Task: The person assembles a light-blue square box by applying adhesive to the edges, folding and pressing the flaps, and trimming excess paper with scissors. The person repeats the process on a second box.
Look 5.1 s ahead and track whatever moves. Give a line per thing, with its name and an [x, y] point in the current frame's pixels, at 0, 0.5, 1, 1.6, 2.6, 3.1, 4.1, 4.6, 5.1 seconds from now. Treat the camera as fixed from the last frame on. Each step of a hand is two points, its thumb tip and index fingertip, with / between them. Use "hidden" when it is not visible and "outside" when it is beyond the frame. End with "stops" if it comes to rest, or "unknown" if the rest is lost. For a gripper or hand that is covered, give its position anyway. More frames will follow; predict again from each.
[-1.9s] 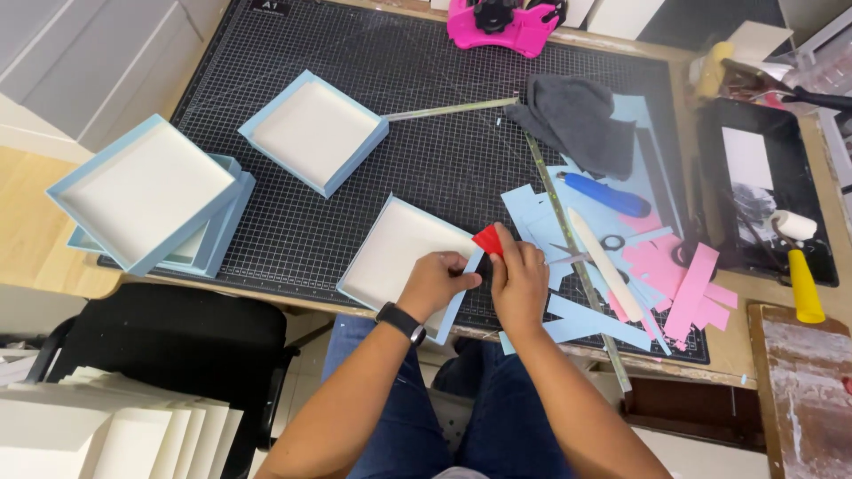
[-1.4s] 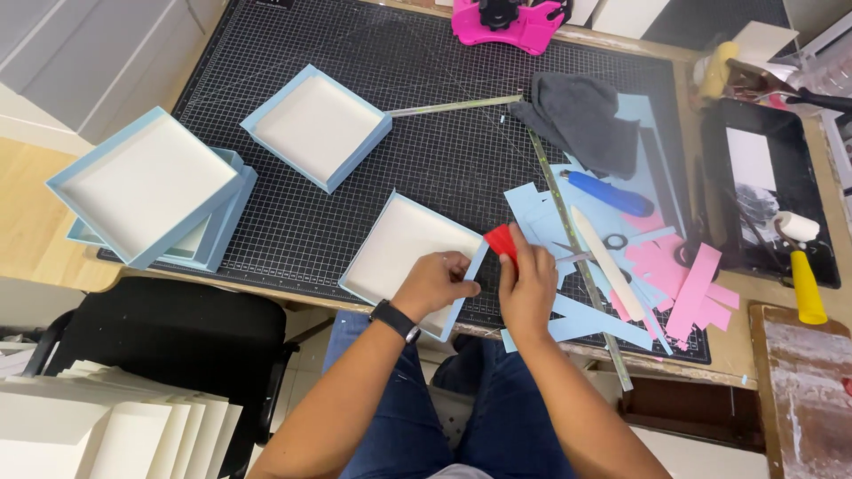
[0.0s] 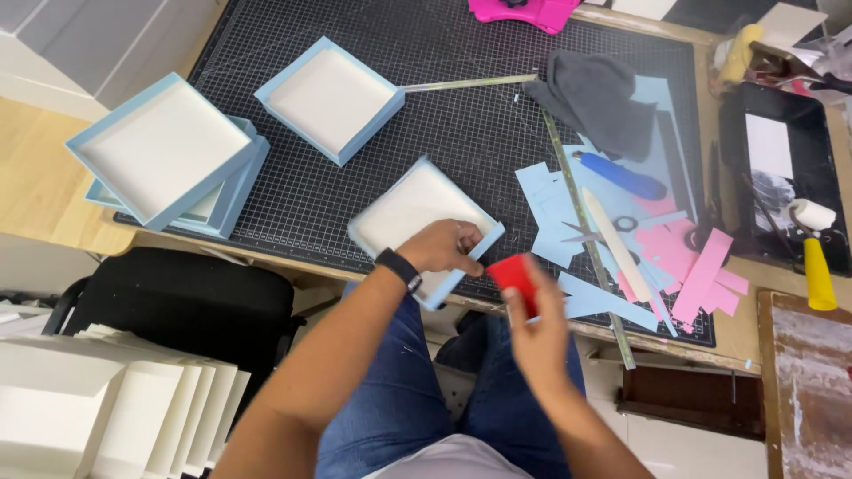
light-blue square box: [423, 229] [430, 220] [425, 232] [425, 233] [425, 233] [432, 250] [480, 268] [464, 251] [506, 344]
red plastic squeegee: [513, 279] [553, 288] [547, 280] [518, 204] [605, 235] [582, 200] stops
black-handled scissors: [600, 236] [600, 236] [600, 236] [600, 236] [600, 236] [600, 236] [630, 250] [650, 248] [697, 250]
left hand: [483, 275]/[478, 253] [493, 143]/[446, 193] [480, 269]/[466, 269] [492, 251]/[480, 243] [507, 244]/[481, 232] [480, 259]/[478, 238] [444, 177]/[440, 217] [413, 155]/[444, 185] [505, 220]/[488, 202]
right hand: [510, 291]/[526, 256] [543, 293]/[566, 261] [539, 289]/[556, 255] [521, 216]/[530, 188] [604, 249]/[626, 220] [633, 247]/[634, 234] [624, 260]/[636, 249] [653, 263]/[666, 244] [658, 263]/[669, 247]

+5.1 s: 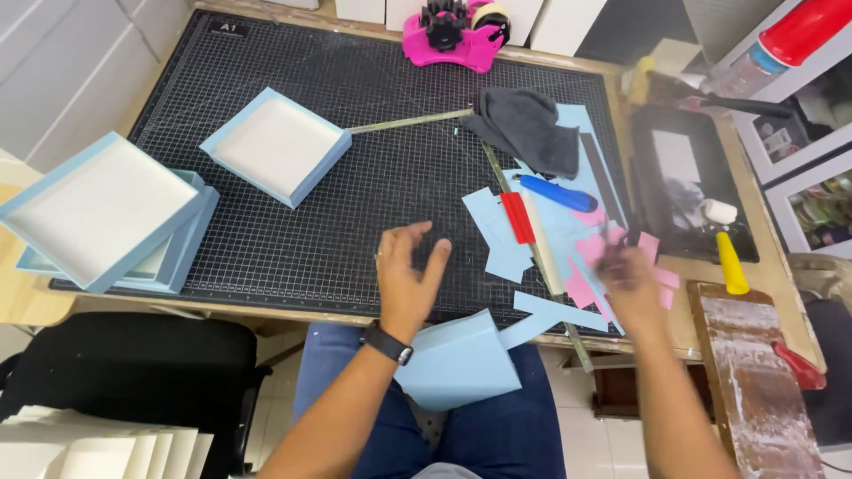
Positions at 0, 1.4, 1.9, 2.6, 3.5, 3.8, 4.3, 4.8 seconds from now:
light-blue square box: [459, 362] [423, 321] [434, 323] [432, 323] [438, 329] stops
black-handled scissors: [620, 255] [504, 265] [526, 281] [532, 275] [540, 277] stops
left hand: [447, 243]/[430, 228] [457, 271]/[457, 236] [477, 273]/[483, 241] [476, 274]/[481, 245] [489, 285]/[495, 257] [495, 288]/[500, 259] [494, 288]/[499, 256] [493, 292]/[496, 269]
right hand: [594, 270]/[603, 255] [493, 296]/[516, 279] [542, 321]/[556, 298] [549, 308]/[559, 297] [550, 318]/[562, 298] [548, 315]/[561, 300] [547, 311]/[561, 301] [543, 322]/[556, 299]

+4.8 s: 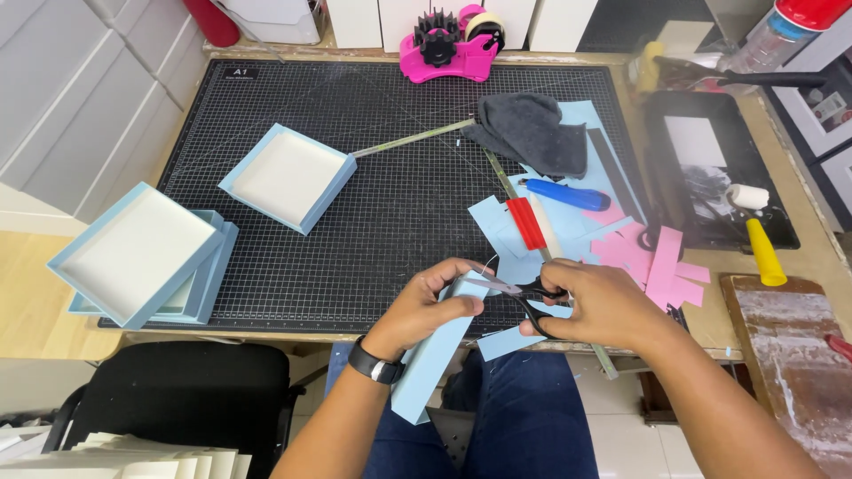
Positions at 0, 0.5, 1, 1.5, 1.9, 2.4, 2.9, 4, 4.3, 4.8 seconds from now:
light-blue square box: [434, 350] [432, 348] [433, 348] [435, 350] [433, 350] [431, 347] [430, 350] [429, 348] [428, 347] [416, 326]
left hand: [484, 305]/[487, 281] [483, 302]/[489, 274] [484, 304]/[489, 275] [490, 308]/[492, 287] [483, 312]/[493, 279] [480, 305]/[485, 270] [482, 311]/[483, 284] [479, 307]/[484, 277] [475, 309]/[481, 276] [446, 277]/[453, 224]
right hand: [543, 330]/[554, 306] [543, 322]/[556, 309] [544, 321]/[558, 308] [533, 325]/[551, 307] [533, 318]/[554, 305] [541, 333]/[555, 309] [542, 334]/[554, 309] [543, 319]/[556, 311] [535, 330]/[555, 308] [498, 305]/[510, 302]

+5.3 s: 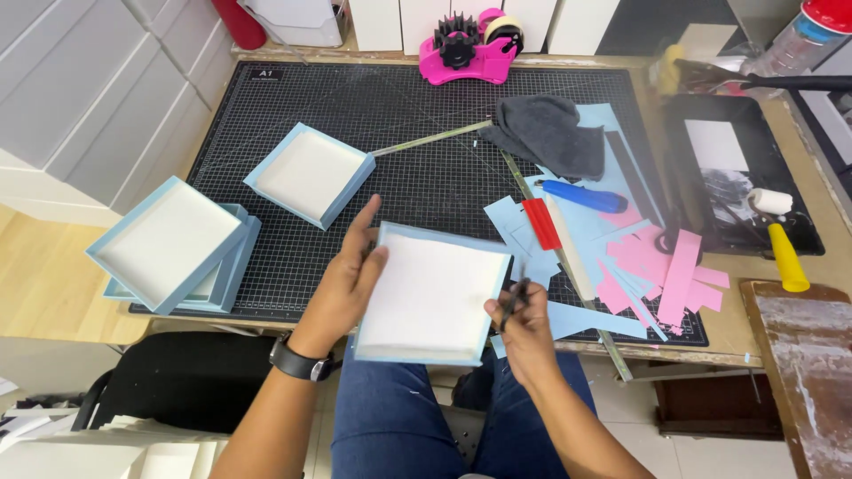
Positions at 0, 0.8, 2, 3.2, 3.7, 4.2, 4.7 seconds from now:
light-blue square box: [429, 295] [452, 313] [464, 278] [469, 283] [471, 284] [465, 281] [468, 272]
black-handled scissors: [516, 293] [531, 325] [504, 359] [477, 373] [480, 375] [483, 339] [537, 296]
left hand: [384, 254]/[377, 198] [443, 269]/[463, 248] [431, 322]/[426, 284] [425, 328]/[432, 304] [425, 332]/[432, 304] [410, 312]/[424, 317] [423, 291]/[415, 250]
right hand: [491, 303]/[517, 293] [478, 324]/[531, 307] [489, 399]/[502, 389] [468, 408]/[484, 414] [469, 417]/[504, 420] [455, 379]/[449, 283] [493, 349]/[495, 291]

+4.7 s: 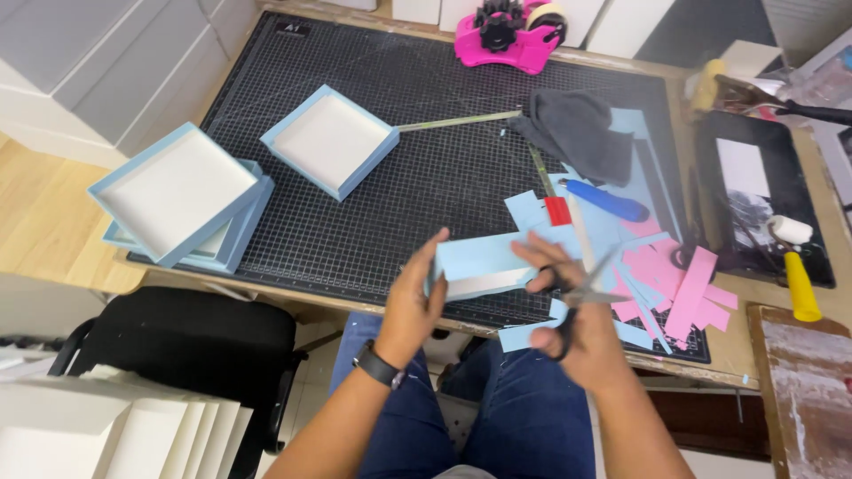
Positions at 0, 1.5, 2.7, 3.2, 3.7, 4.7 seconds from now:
light-blue square box: [499, 262] [466, 255] [439, 263] [436, 262] [474, 274] [503, 279]
black-handled scissors: [576, 295] [590, 315] [526, 332] [520, 332] [584, 321] [566, 278]
left hand: [443, 276]/[442, 233] [518, 255]/[516, 245] [498, 270]/[496, 252] [494, 270]/[492, 255] [435, 267]/[453, 264] [515, 318]/[519, 256]
right hand: [526, 344]/[528, 285] [550, 340]/[556, 339] [509, 366]/[512, 379] [499, 365]/[510, 377] [523, 314]/[575, 300] [515, 269]/[551, 261]

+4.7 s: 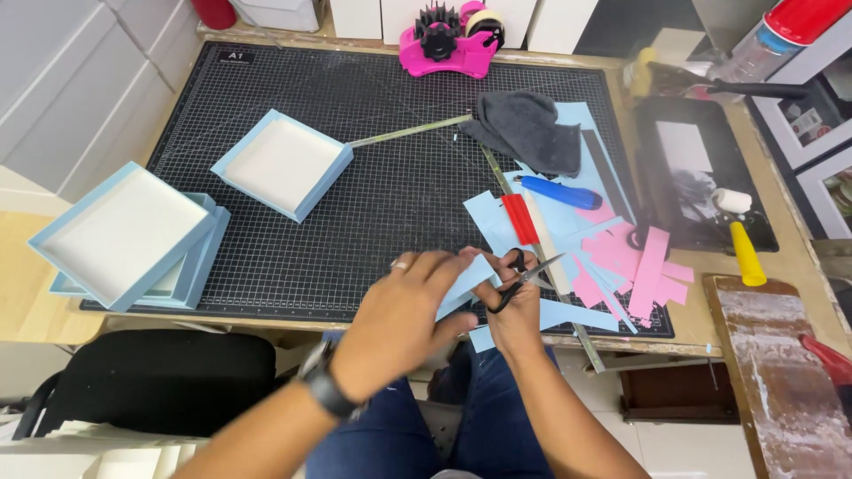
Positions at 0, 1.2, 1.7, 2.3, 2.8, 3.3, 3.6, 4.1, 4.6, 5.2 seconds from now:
light-blue square box: [459, 286] [452, 328] [451, 334] [450, 333] [449, 333] [452, 338] [451, 337] [452, 336] [452, 337] [456, 266]
black-handled scissors: [523, 277] [556, 272] [548, 293] [548, 293] [553, 289] [541, 286] [538, 287] [539, 287] [537, 289] [586, 278]
left hand: [470, 324]/[469, 262] [502, 296]/[507, 259] [504, 302]/[509, 263] [503, 300]/[507, 260] [501, 308]/[506, 268] [509, 308]/[514, 267] [507, 309]/[516, 267] [506, 309]/[517, 267] [505, 315]/[517, 274] [425, 225]/[435, 195]
right hand: [472, 274]/[508, 262] [541, 310]/[577, 298] [545, 334]/[597, 318] [547, 331]/[595, 318] [550, 328]/[598, 317] [539, 328]/[586, 304] [542, 329]/[588, 308] [540, 321]/[585, 310] [536, 333]/[576, 307] [550, 305]/[577, 313]

